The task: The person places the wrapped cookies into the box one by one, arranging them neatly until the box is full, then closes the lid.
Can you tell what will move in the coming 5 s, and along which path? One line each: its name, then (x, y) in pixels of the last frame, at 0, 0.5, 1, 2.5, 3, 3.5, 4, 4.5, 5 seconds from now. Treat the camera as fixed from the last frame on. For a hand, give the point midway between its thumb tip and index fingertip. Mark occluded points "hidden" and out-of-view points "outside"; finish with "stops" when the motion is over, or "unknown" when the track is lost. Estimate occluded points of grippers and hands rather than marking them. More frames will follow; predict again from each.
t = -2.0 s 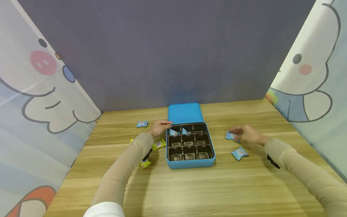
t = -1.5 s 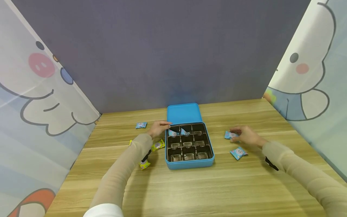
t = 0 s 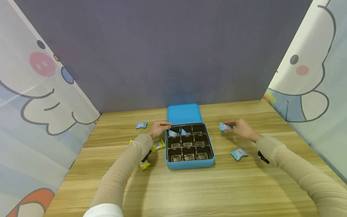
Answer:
blue wrapped cookie: (226, 127) (218, 124) (211, 123) (198, 123) (196, 125) (196, 126) (196, 128) (196, 128) (196, 131)
right hand: (227, 129) (219, 125) (212, 124) (197, 124) (196, 127) stops

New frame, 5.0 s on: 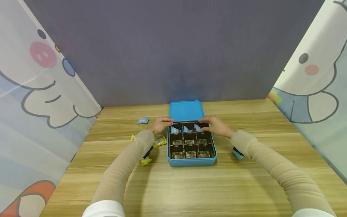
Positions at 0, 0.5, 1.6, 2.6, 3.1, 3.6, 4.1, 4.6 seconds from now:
blue wrapped cookie: (239, 154) (239, 154) (239, 154) (239, 154) (240, 152) (239, 151) (239, 150) (236, 146)
right hand: (199, 127) (200, 126) (219, 128) (238, 149) (241, 155) (240, 154) (240, 153) (237, 148)

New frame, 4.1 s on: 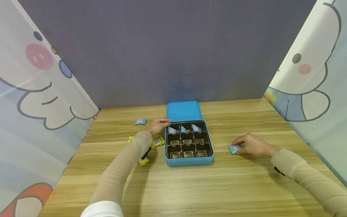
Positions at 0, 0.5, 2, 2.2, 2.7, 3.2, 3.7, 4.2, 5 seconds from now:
blue wrapped cookie: (235, 148) (232, 145) (212, 127) (209, 125) (197, 126) (186, 129) (181, 131) (177, 131) (173, 134)
right hand: (237, 152) (233, 147) (212, 128) (209, 127) (197, 127) (186, 131) (179, 133) (175, 133) (171, 137)

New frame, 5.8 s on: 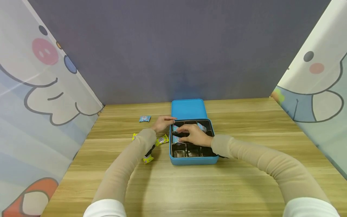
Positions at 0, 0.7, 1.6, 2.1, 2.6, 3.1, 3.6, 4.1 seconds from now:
left hand: (175, 121) (175, 121) (176, 120) (173, 119) (168, 120) (164, 127) (155, 114) (146, 102)
right hand: (177, 138) (178, 137) (189, 135) (200, 134) (205, 118) (201, 116) (200, 120) (200, 120)

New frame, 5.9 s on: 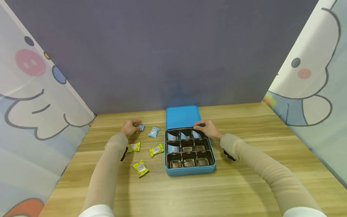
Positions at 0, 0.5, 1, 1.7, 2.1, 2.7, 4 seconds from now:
blue wrapped cookie: (139, 128) (140, 127) (142, 126) (143, 123) (147, 124) (153, 125) (175, 132)
left hand: (138, 126) (139, 128) (140, 127) (142, 124) (146, 125) (153, 126) (175, 133)

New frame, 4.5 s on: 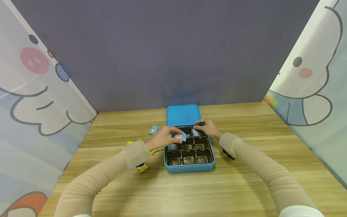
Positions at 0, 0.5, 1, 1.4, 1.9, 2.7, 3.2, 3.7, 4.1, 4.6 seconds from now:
blue wrapped cookie: (181, 137) (185, 142) (187, 143) (186, 145) stops
left hand: (183, 140) (187, 144) (190, 146) (191, 146) (190, 145) (186, 130) (163, 113) (155, 120) (153, 126) (153, 129)

